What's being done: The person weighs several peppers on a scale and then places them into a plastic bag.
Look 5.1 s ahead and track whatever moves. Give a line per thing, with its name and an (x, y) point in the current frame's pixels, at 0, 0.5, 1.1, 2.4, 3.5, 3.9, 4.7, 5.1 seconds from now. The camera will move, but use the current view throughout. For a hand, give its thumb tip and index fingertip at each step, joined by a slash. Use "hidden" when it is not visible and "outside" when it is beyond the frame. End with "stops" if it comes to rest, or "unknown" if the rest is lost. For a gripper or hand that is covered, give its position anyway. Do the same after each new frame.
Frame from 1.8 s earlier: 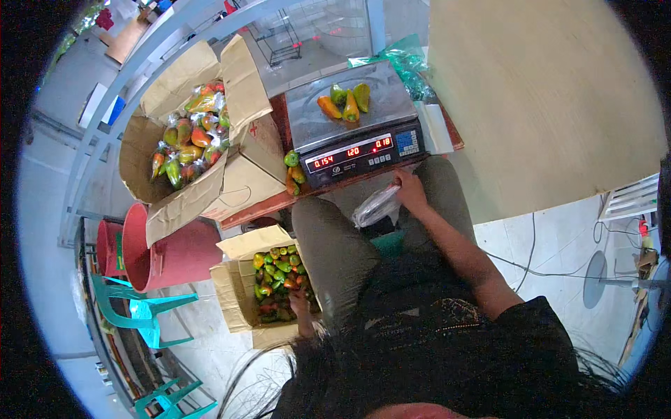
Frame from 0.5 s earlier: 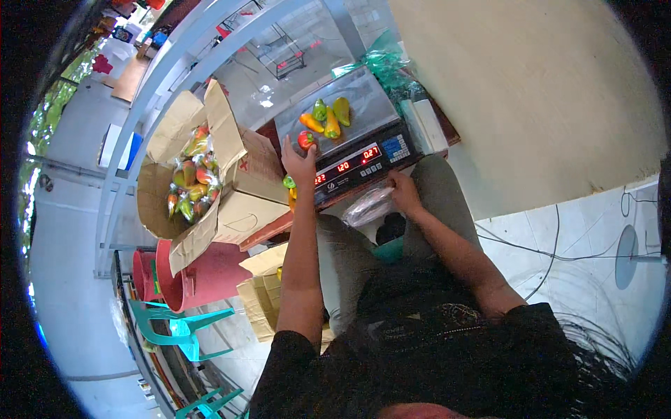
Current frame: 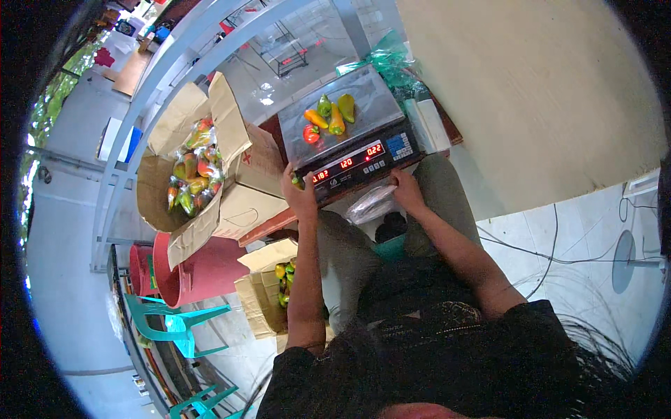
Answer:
clear plastic bag: (371, 204) (372, 204) (369, 205) (389, 197) (413, 202) (409, 202) (404, 202) (403, 195)
olive-green pepper: hidden hidden hidden hidden hidden hidden (283, 302) (265, 277)
left hand: (311, 172)/(291, 163) (317, 149)/(311, 144) (304, 156)/(298, 151) (291, 266)/(291, 266) (346, 278)/(341, 275) (313, 273)/(310, 267) (283, 302)/(290, 297) (275, 279)/(281, 271)
right hand: (395, 184)/(395, 179) (394, 186)/(395, 180) (394, 186)/(391, 181) (407, 177)/(406, 172) (419, 178)/(419, 175) (419, 179)/(419, 177) (414, 180)/(414, 177) (413, 175)/(409, 167)

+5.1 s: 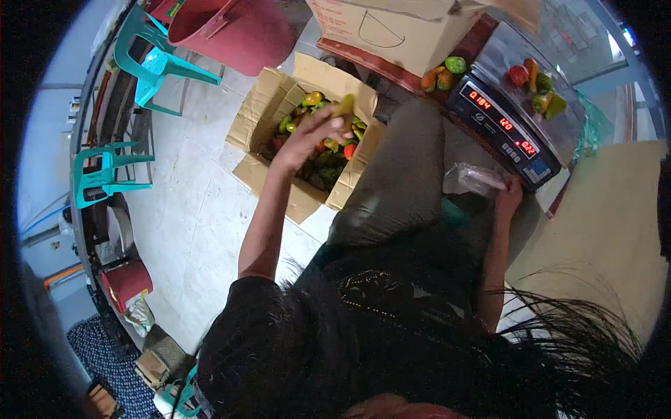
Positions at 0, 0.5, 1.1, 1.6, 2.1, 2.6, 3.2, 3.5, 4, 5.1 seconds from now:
clear plastic bag: (479, 179) (470, 167) (463, 160) (460, 158) (463, 160) (466, 163) (471, 169) (487, 184) (480, 190) (483, 197)
round red pepper: (518, 75) hidden hidden (514, 70) (445, 82) (346, 142) (314, 154) (324, 146) (346, 131) (346, 131)
olive-green pepper: (345, 108) (548, 82) (546, 83) stops
left hand: (342, 118)/(348, 113) (531, 87)/(517, 78) (536, 82)/(530, 67) (506, 73)/(504, 57) (416, 78)/(409, 64) (335, 140)/(324, 136) (333, 151)/(324, 150) (331, 163)/(331, 160) (342, 183)/(340, 179) (288, 144)/(279, 139)
right hand: (502, 181)/(506, 174) (495, 175)/(499, 174) (489, 172)/(495, 173) (484, 169)/(492, 171) (487, 169)/(492, 170) (490, 172)/(496, 170) (500, 180)/(504, 178) (505, 185)/(509, 179) (506, 189)/(508, 188) (505, 193)/(509, 195)

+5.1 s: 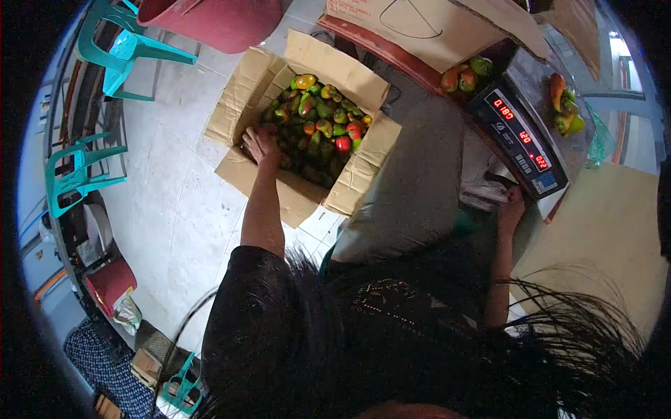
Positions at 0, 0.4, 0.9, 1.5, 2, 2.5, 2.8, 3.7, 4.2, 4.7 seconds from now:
clear plastic bag: (483, 194) (484, 190) (481, 187) (481, 185) (482, 190) (469, 185) (469, 174) (462, 157) stops
olive-green pepper: (569, 107) (569, 107) (569, 107) (569, 107) (569, 107) (569, 107) (569, 107) (569, 107) (565, 90) (313, 116)
pointed red pepper: (266, 156) (266, 156) (266, 156) (266, 156) (260, 159) (298, 142) (456, 162) (549, 100) (544, 97) (539, 95)
yellow-orange pepper: hidden hidden (305, 138) (318, 136) (336, 140) stops
left hand: (270, 135)/(259, 129) (275, 139)/(259, 126) (315, 138)/(303, 132) (312, 134)/(318, 129) (275, 150)/(272, 147) (294, 137)/(286, 130) (386, 132)/(392, 112) (526, 83)/(515, 64) (539, 81)/(538, 62) (314, 120)/(299, 120)
right hand: (505, 192)/(509, 194) (507, 196)/(510, 195) (503, 188)/(507, 190) (505, 186)/(508, 186) (503, 190)/(506, 192) (499, 183)/(501, 183) (495, 178)/(501, 178) (484, 168)/(490, 164) (485, 169)/(492, 166) (485, 162)/(491, 166)

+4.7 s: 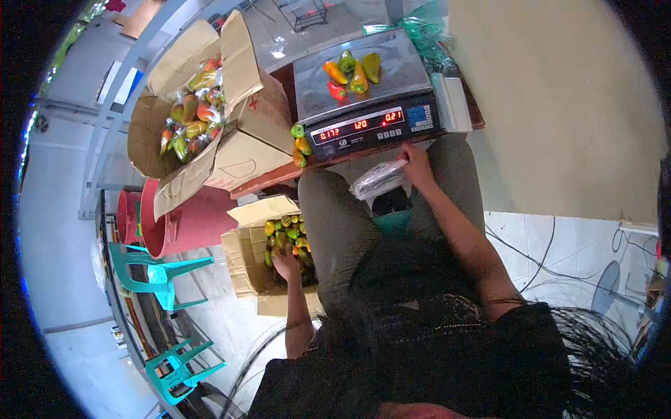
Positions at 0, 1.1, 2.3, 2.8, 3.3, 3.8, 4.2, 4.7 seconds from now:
clear plastic bag: (379, 179) (386, 186) (396, 190) (398, 188) (395, 187) (394, 188) (394, 168) (389, 178)
yellow-green pepper: (371, 67) (371, 67) (377, 67) (398, 51) (365, 65) (349, 74) (405, 93) (409, 178)
orange-green pepper: (359, 80) (359, 80) (359, 80) (359, 80) (355, 82) (351, 90) (380, 95) (389, 171)
left hand: (289, 242)/(284, 248) (363, 189)/(357, 181) (370, 189)/(368, 180) (371, 187)/(368, 178) (370, 187)/(367, 177) (369, 189)/(367, 178) (371, 169)/(367, 163) (386, 174)/(384, 164)
right hand: (397, 159)/(404, 155) (408, 176)/(410, 167) (387, 60)/(374, 53) (404, 55)/(411, 43) (351, 65)/(375, 62) (342, 78)/(360, 68) (421, 91)/(398, 82) (413, 187)/(402, 168)

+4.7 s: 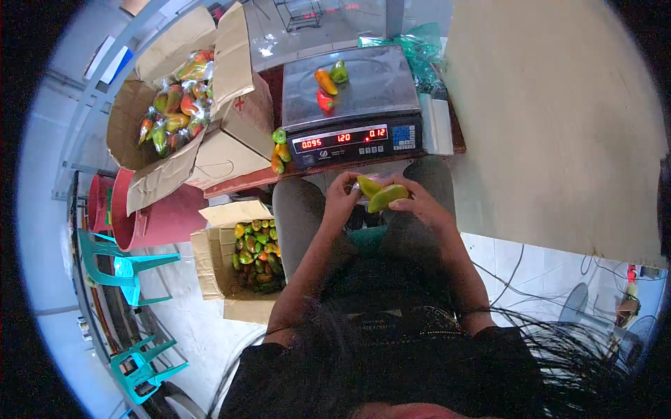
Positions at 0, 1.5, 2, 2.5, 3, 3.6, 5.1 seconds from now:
clear plastic bag: (367, 194) (378, 179) (374, 191) (362, 205) (363, 206) (357, 204) (356, 209)
yellow-green pepper: (388, 197) (395, 179) (378, 195) (360, 206) (363, 209) (357, 206) hidden
orange-green pepper: (369, 188) (385, 173) (375, 189) hidden hidden hidden hidden
slim orange pepper: (326, 82) (326, 82) (326, 82) (326, 82) (330, 80) (347, 77) hidden
left hand: (364, 189)/(363, 179) (380, 198)/(373, 191) (366, 185)/(362, 186) (347, 183)/(343, 188) (353, 190)/(349, 192) (347, 187)/(346, 189) (343, 185)/(344, 191)
right hand: (392, 206)/(382, 186) (381, 191)/(394, 172) (374, 204)/(380, 178) (373, 190)/(372, 180) (328, 73)/(328, 60) (347, 67)/(352, 58) (367, 126)/(357, 111)

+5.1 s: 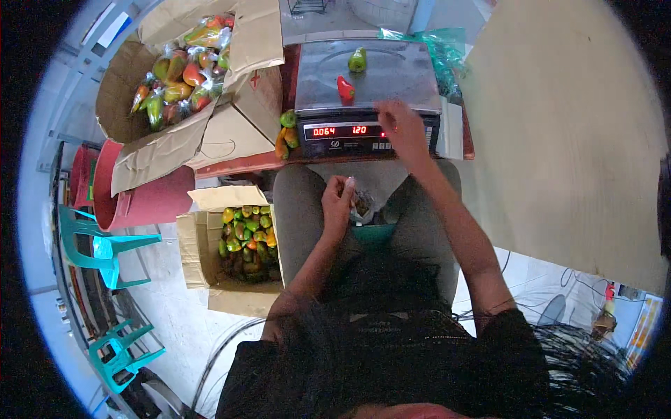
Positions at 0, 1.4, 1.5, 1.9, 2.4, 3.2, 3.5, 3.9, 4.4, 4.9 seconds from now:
clear plastic bag: (362, 204) (348, 193) (363, 186) (370, 199) (350, 187) (359, 184) (384, 150) (412, 129) (376, 128) (366, 147)
pointed red pepper: (345, 89) (345, 89) (345, 89) (345, 89) (346, 92) (376, 156) (395, 143) (392, 144) (353, 139) (337, 160)
slim orange pepper: hidden hidden (349, 193) hidden hidden hidden (375, 176) (412, 164) (373, 159) (358, 183)
small green pepper: (358, 61) (359, 173) (360, 182) (353, 184) (346, 187) (354, 187) (357, 172) (363, 150) (370, 120) hidden
left hand: (352, 179)/(351, 185) (373, 187)/(368, 185) (388, 198)/(385, 192) (366, 188)/(364, 186) (332, 173)/(333, 176) (343, 164)/(344, 165) (380, 121)/(381, 120) (415, 83)/(412, 80) (353, 85)/(349, 83) (342, 108)/(339, 96)
right hand: (385, 121)/(378, 104) (370, 194)/(371, 181) (380, 188)/(379, 181) (371, 195)/(370, 186) (347, 93)/(340, 78) (381, 159)/(381, 147) (408, 142)/(401, 133) (403, 133)/(399, 115) (395, 134)/(396, 124) (396, 129)/(399, 117)

